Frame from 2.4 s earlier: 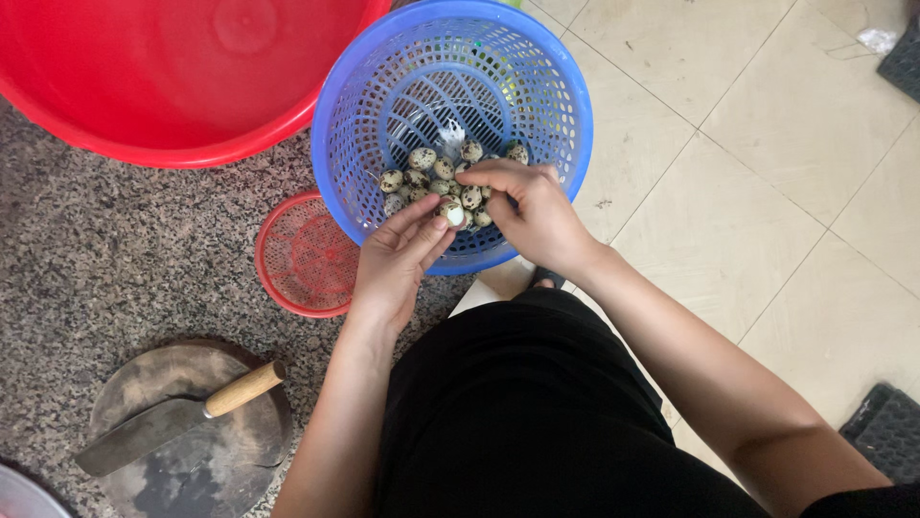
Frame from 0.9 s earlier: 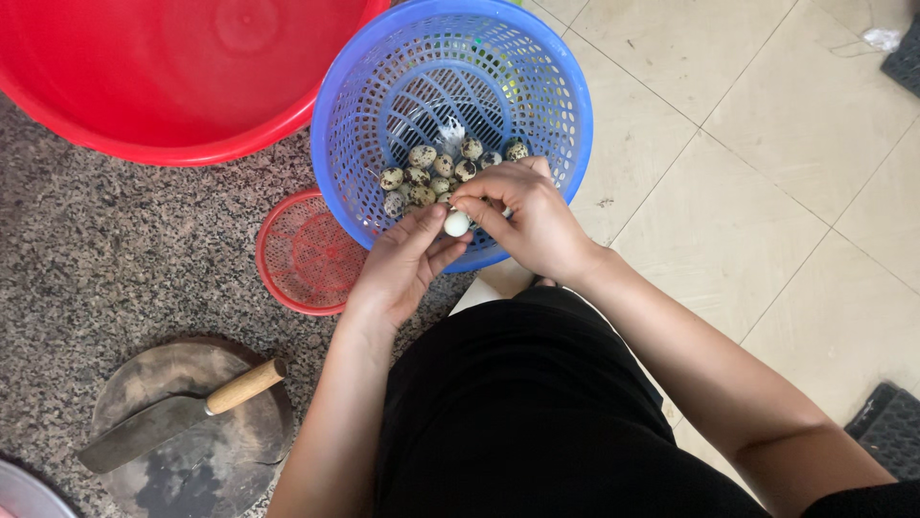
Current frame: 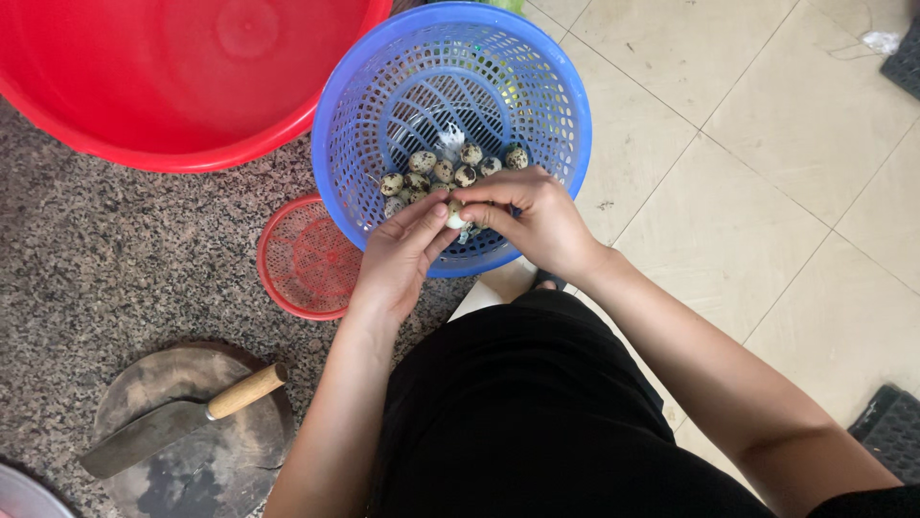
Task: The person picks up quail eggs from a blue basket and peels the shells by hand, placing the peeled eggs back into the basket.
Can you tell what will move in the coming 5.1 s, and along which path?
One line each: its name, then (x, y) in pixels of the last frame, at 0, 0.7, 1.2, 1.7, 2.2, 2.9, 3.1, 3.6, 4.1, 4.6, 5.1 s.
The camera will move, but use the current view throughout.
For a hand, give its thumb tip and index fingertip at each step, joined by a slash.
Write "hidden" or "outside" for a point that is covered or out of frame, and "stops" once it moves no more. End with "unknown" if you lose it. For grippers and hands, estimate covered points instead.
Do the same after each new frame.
right hand: (462, 216)/(455, 198) (470, 217)/(469, 206) (470, 212)/(471, 206) (487, 196)/(481, 184) (462, 218)/(457, 196) (473, 220)/(465, 211) (473, 219)/(471, 211) (474, 207)/(471, 201) (473, 208)/(468, 204) (490, 188)/(483, 184) (478, 202)/(488, 196)

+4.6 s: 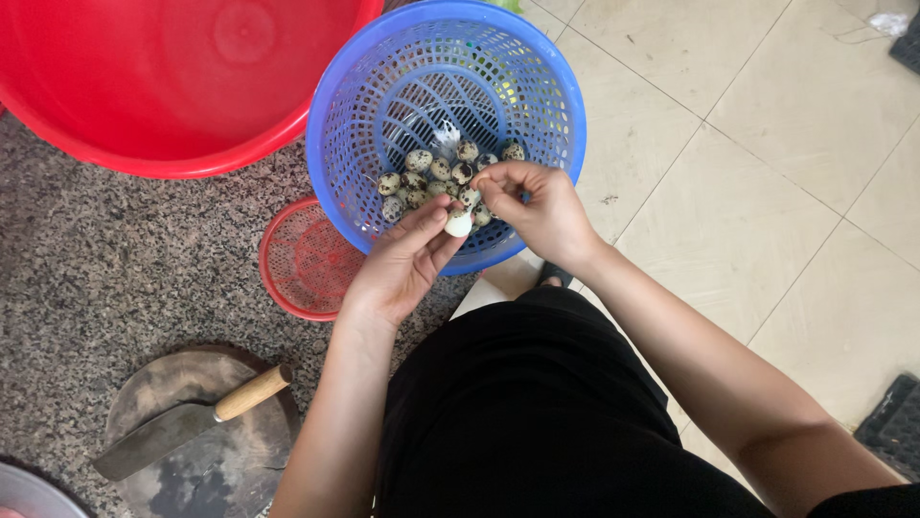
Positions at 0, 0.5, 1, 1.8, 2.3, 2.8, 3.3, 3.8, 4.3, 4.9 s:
right hand: (485, 187)/(477, 183) (473, 201)/(483, 195) (465, 226)/(453, 217) (471, 227)/(470, 221) (471, 220)/(472, 216) (479, 194)/(471, 180) (465, 210)/(457, 196) (467, 217)/(461, 207) (470, 217)/(471, 210) (474, 205)/(463, 200)

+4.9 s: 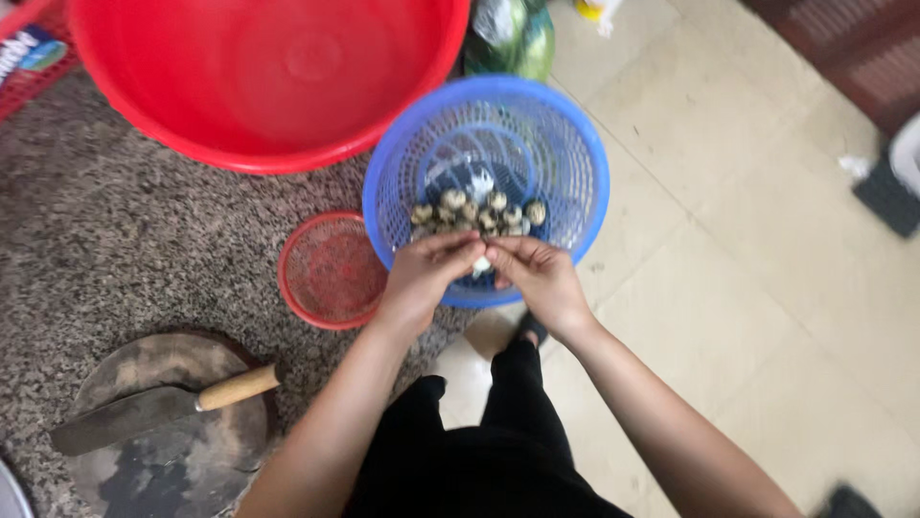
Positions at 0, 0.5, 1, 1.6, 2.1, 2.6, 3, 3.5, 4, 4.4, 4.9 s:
quail egg: (480, 262) (474, 258) (461, 250) (453, 236) (444, 239) (437, 236) (429, 225) (436, 224) stops
left hand: (475, 250)/(476, 237) (472, 245)/(478, 237) (458, 236)/(469, 230) (445, 226)/(462, 225) (441, 231)/(457, 229) (431, 220)/(450, 222) (433, 238)/(436, 197) (440, 242)/(447, 198) stops
right hand: (494, 254)/(485, 247) (489, 252)/(492, 249) (477, 244)/(476, 249) (482, 233)/(472, 236) (481, 231)/(475, 235) (501, 227)/(495, 229) (486, 234)/(492, 224) (470, 235)/(472, 227) (446, 243)/(448, 224) (457, 237)/(458, 234) (464, 235)/(468, 221)

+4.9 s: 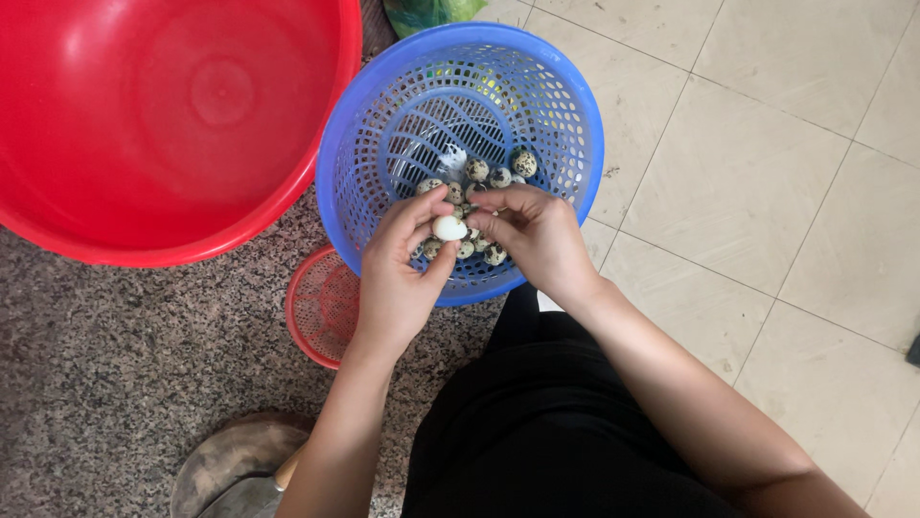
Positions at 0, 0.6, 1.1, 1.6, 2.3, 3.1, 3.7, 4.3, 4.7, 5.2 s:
quail egg: (448, 227) (448, 227) (453, 229) (451, 227) (453, 227) (439, 221) (445, 227) (440, 225) (411, 252) (350, 308)
left hand: (456, 240)/(445, 187) (454, 240)/(449, 186) (458, 242)/(454, 187) (466, 255)/(453, 205) (455, 241)/(450, 208) (443, 237)/(435, 202) (450, 243)/(444, 209) (442, 234)/(437, 206) (394, 252)/(417, 232) (354, 317)/(350, 282)
right hand: (478, 218)/(475, 201) (463, 233)/(457, 214) (471, 225)/(467, 217) (472, 227)/(469, 216) (490, 204)/(476, 213) (494, 199)/(486, 213) (463, 231)/(454, 211) (487, 204)/(473, 208) (485, 210)/(482, 199) (477, 234)/(460, 222)

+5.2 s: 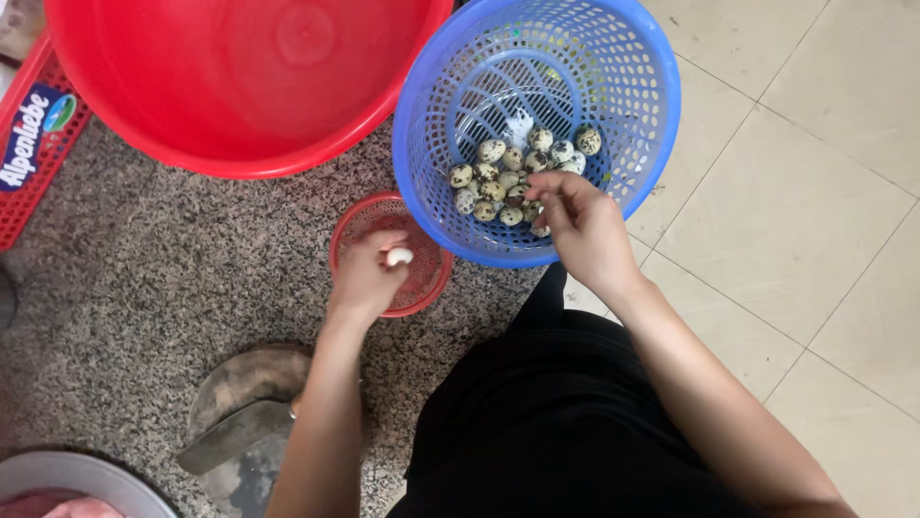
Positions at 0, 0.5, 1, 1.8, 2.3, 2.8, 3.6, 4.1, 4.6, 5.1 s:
quail egg: (492, 150) (492, 150) (489, 137) (519, 187) (538, 219) (537, 216) (535, 202) (525, 199) (515, 200) (514, 195)
left hand: (402, 267)/(403, 232) (444, 275)/(444, 281) (485, 176)/(495, 153) (543, 284)/(537, 220) (542, 219)/(550, 206) (541, 217)/(547, 196) (543, 217)/(548, 179) (549, 205)/(556, 167) (545, 208)/(551, 166) (543, 204)/(548, 163)
right hand: (548, 200)/(532, 186) (559, 218)/(535, 217) (563, 205)/(553, 210) (542, 291)/(541, 260) (551, 234)/(563, 202) (549, 234)/(567, 196) (549, 215)/(560, 167) (562, 205)/(560, 179) (554, 207)/(559, 197) (554, 204)/(560, 193)

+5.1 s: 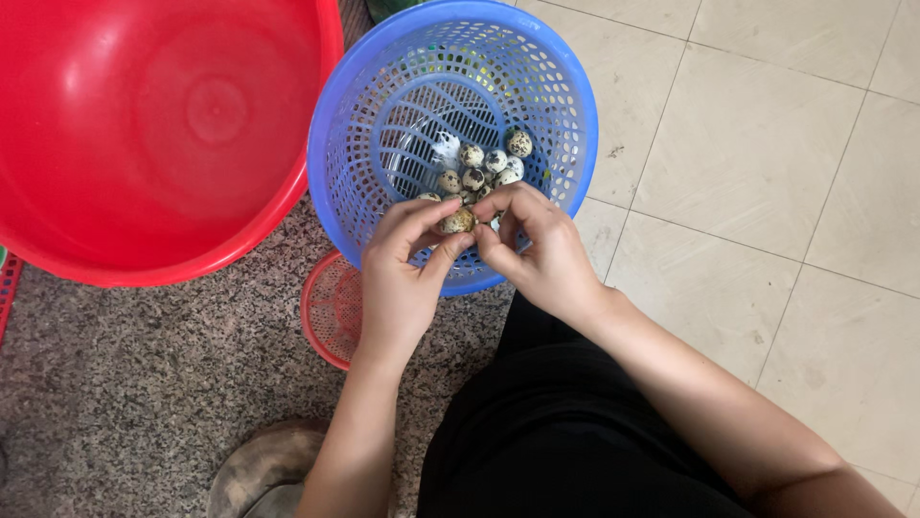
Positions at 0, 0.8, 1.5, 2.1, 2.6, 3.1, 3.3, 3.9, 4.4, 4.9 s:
quail egg: (457, 220) (467, 228) (451, 215) (453, 210) (457, 211) (456, 212) (456, 212) (445, 205) (450, 198) (460, 206)
left hand: (467, 236)/(458, 198) (474, 239)/(469, 211) (454, 231)/(443, 199) (440, 221)/(439, 200) (453, 228)/(448, 210) (449, 226)/(446, 207) (443, 223)/(444, 206) (424, 208)/(436, 192) (434, 215)/(439, 190) (465, 228)/(450, 201)
right hand: (480, 232)/(484, 220) (486, 232)/(493, 223) (488, 212)/(493, 207) (481, 215)/(475, 200) (470, 229)/(477, 218) (474, 224)/(477, 217) (474, 223)/(477, 214) (488, 215)/(486, 206) (493, 204)/(498, 181) (479, 198)/(468, 204)

